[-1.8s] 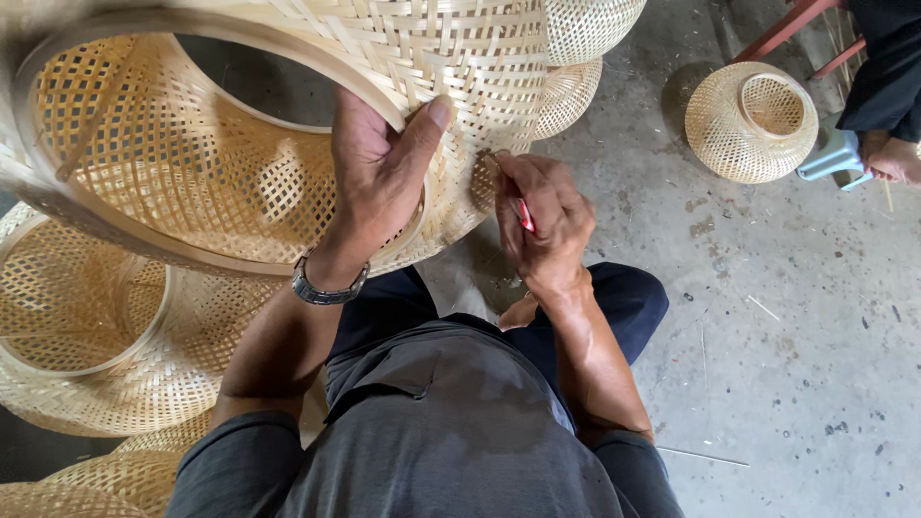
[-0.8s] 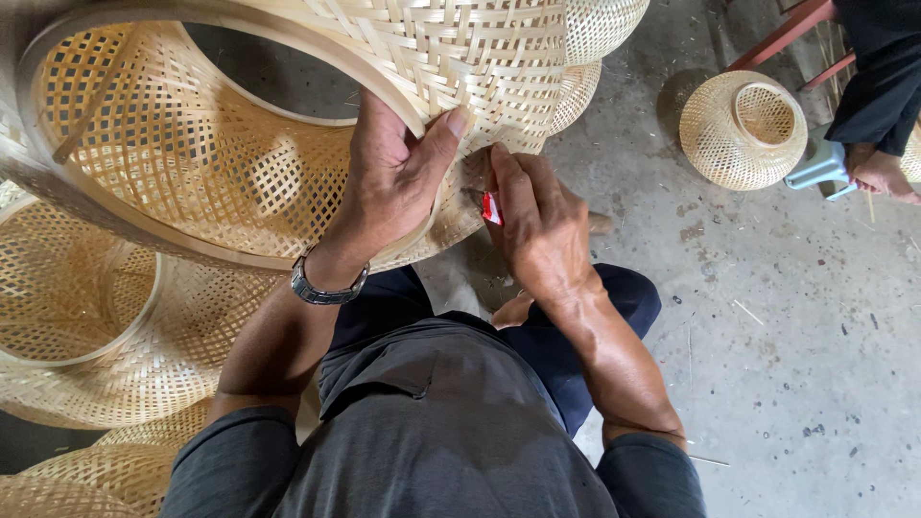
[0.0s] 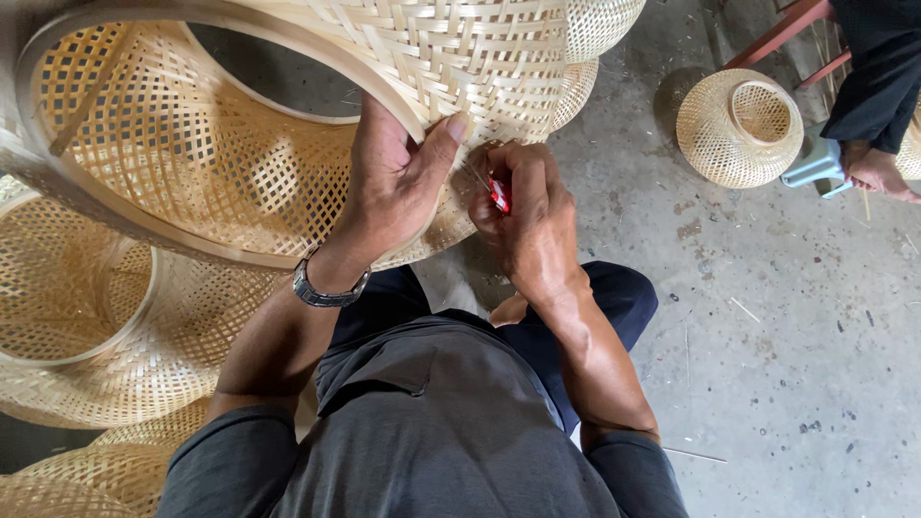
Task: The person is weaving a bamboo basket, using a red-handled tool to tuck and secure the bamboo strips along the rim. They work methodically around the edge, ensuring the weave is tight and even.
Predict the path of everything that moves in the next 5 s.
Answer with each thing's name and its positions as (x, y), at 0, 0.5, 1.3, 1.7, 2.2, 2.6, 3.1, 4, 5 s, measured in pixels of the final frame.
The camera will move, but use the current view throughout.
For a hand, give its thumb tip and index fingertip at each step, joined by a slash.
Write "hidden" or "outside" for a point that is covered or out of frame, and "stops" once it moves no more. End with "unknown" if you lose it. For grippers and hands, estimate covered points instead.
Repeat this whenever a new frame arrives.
large woven bamboo basket: (288, 118) (288, 111) (292, 91) (304, 93) (314, 92) (314, 93) (304, 97) (304, 102) (297, 107)
red-handled knife: (499, 196) (573, 164) (540, 190) (563, 196) (575, 188) (560, 191) (540, 193) (517, 225) (513, 231)
left hand: (455, 128)/(419, 72) (358, 76)/(365, 36) outside (409, 11)/outside (420, 27)/outside (419, 40)/outside (459, 118)/(431, 53) (456, 154)/(407, 91) (456, 166)/(407, 91)
right hand: (485, 183)/(497, 158) (513, 179)/(576, 89) (486, 186)/(541, 128) (518, 174)/(559, 136) (531, 161)/(568, 124) (558, 171)/(576, 118) (504, 172)/(537, 126) (477, 201)/(517, 153) (475, 207)/(487, 166)

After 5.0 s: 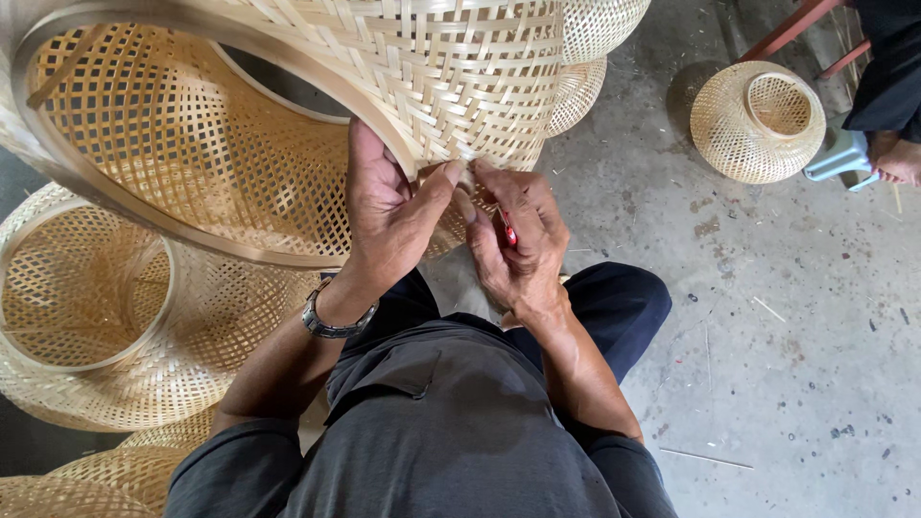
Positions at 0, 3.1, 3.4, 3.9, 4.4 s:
large woven bamboo basket: (288, 115) (299, 96) (281, 108) (289, 117) (297, 107)
red-handled knife: (509, 232) (535, 189) (526, 206) (526, 226) (544, 221)
left hand: (449, 168)/(397, 94) outside (351, 13)/outside (391, 46)/(389, 4) (399, 67)/(411, 35)
right hand: (471, 209)/(480, 167) (486, 180)/(537, 133) (481, 197)/(526, 148) (477, 221)/(523, 168) (525, 203)/(536, 172)

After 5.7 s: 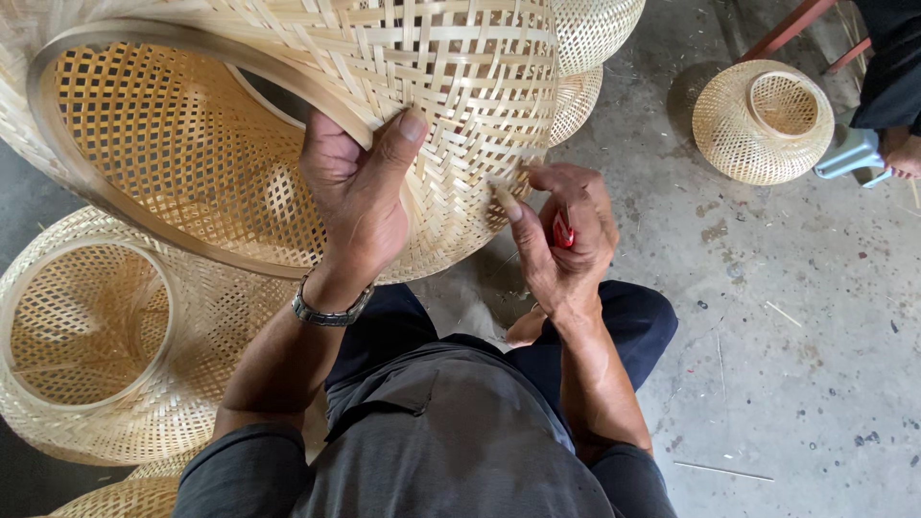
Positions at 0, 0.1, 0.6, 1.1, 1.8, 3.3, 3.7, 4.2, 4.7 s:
red-handled knife: (561, 232) (558, 229) (552, 217) (554, 214) (555, 210) (550, 229) (536, 212) (499, 203) (499, 191)
left hand: (409, 126)/(385, 97) (412, 132)/(384, 98) (428, 163)/(434, 148) (427, 157)/(435, 147) (427, 151)/(439, 142) (443, 150)/(455, 138) (432, 130)/(443, 134) (435, 134)/(445, 130) (446, 141)/(454, 134)
right hand: (509, 199)/(533, 175) (501, 200)/(523, 174) (483, 194)/(509, 171) (483, 193)/(510, 171) (485, 190)/(514, 171) (506, 199)/(524, 181) (517, 223)/(529, 180) (485, 222)/(516, 168) (483, 215)/(509, 173)

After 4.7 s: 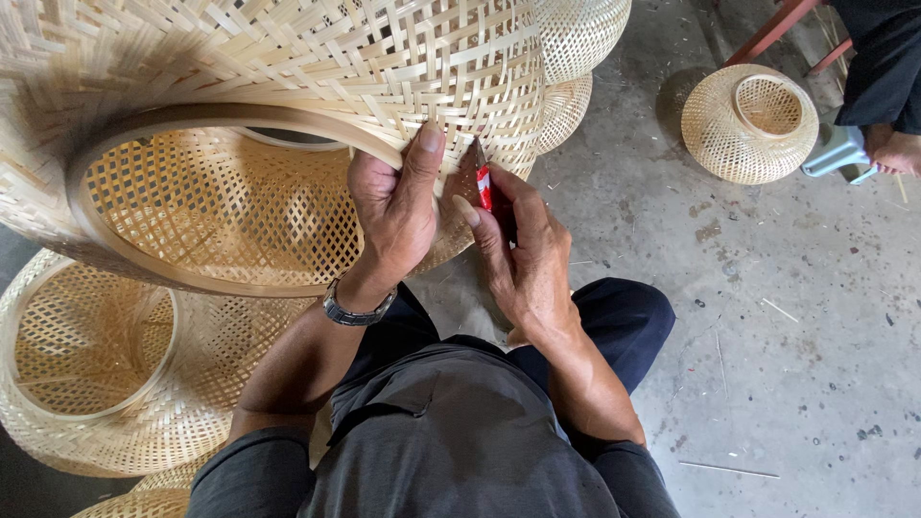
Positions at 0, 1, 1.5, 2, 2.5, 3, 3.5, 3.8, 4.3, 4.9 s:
large woven bamboo basket: (273, 138) (269, 139) (268, 136) (260, 134) (254, 133) (272, 132) (318, 151) (348, 164) (362, 172) (365, 168)
red-handled knife: (484, 187) hidden hidden (496, 205) (505, 198) (558, 161) (571, 210) (600, 237) (594, 237) (597, 245)
left hand: (429, 140)/(437, 133) (433, 147)/(438, 136) (421, 141)/(430, 134) (400, 129)/(409, 128) (388, 117)/(396, 111) (410, 114)/(427, 118) (461, 112)/(479, 94) (495, 146)/(505, 132) (517, 160)/(529, 147) (518, 163)/(523, 159)
right hand: (469, 211)/(493, 169) (487, 191)/(490, 143) (480, 202)/(473, 147) (478, 220)/(508, 151) (487, 212)/(506, 142) (534, 196)/(527, 112) (546, 232)/(548, 154) (570, 261)/(567, 183) (570, 260)/(537, 164) (571, 284)/(530, 210)

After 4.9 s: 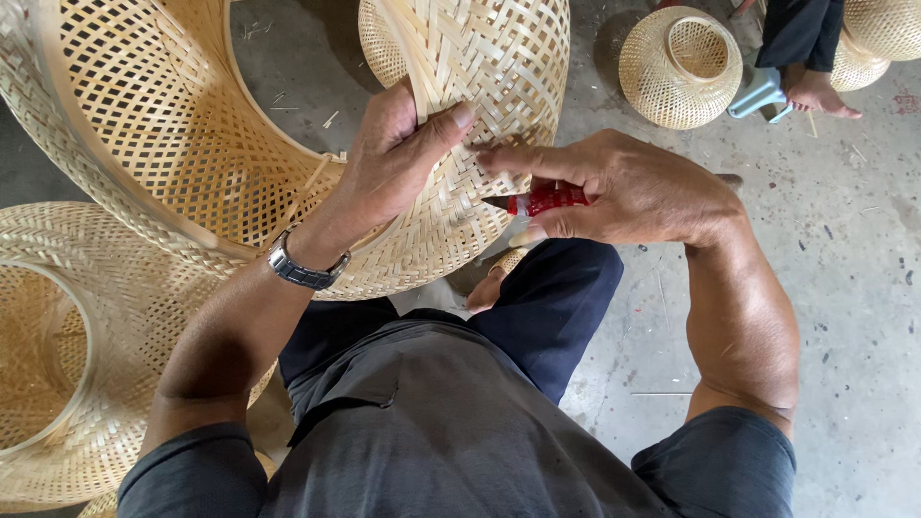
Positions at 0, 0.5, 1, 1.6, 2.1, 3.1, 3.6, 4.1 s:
large woven bamboo basket: (295, 127) (295, 126) (293, 127) (283, 123) (282, 131) (273, 118) stops
red-handled knife: (553, 199) (559, 175) (550, 171) (537, 146) (747, 18) (508, 224) stops
left hand: (465, 114)/(470, 111) (459, 109)/(463, 117) (461, 114)/(470, 108) (437, 96)/(450, 83) (433, 117)/(439, 122) (401, 118)/(407, 118) (400, 124)/(404, 124) (399, 124)/(404, 136)
right hand: (529, 241)/(482, 166) (535, 214)/(494, 127) (529, 206)/(487, 150) (520, 164)/(464, 131) (692, 3)/(693, 6) (459, 201)/(480, 168) (453, 204)/(478, 172) (450, 205)/(471, 174)

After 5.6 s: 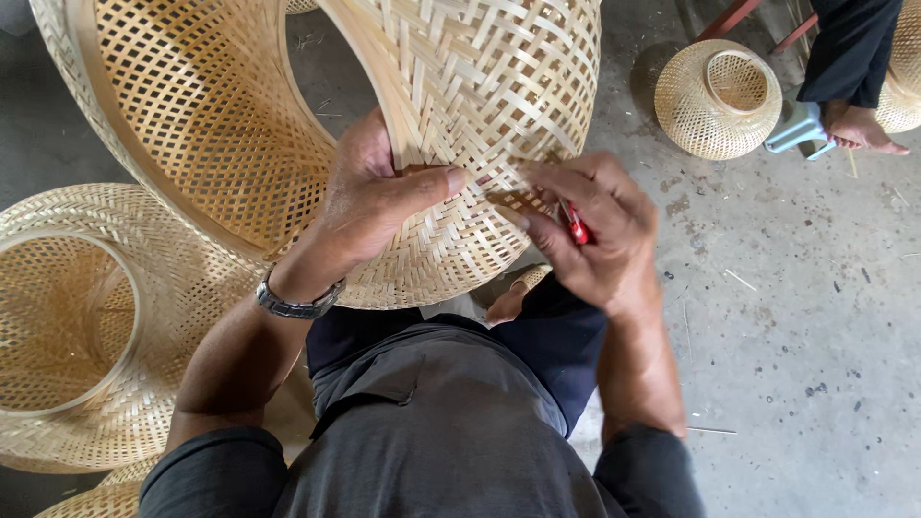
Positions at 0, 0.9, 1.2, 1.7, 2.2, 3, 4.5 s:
large woven bamboo basket: (324, 129) (331, 151) (330, 152) (335, 153) (345, 152) (348, 157) (351, 162)
red-handled knife: (576, 224) (564, 206) (565, 208) (562, 204) (564, 207) (561, 206) (555, 210)
left hand: (460, 177)/(458, 136) (446, 141)/(453, 163) (447, 145)/(458, 152) (445, 142)/(455, 154) (466, 175)/(467, 135) (471, 177)/(459, 125) (471, 184)/(466, 139)
right hand: (525, 216)/(534, 175) (515, 225)/(509, 181) (516, 227)/(513, 184) (521, 222)/(514, 177) (514, 223)/(513, 183) (543, 214)/(511, 186) (528, 174)/(537, 153)

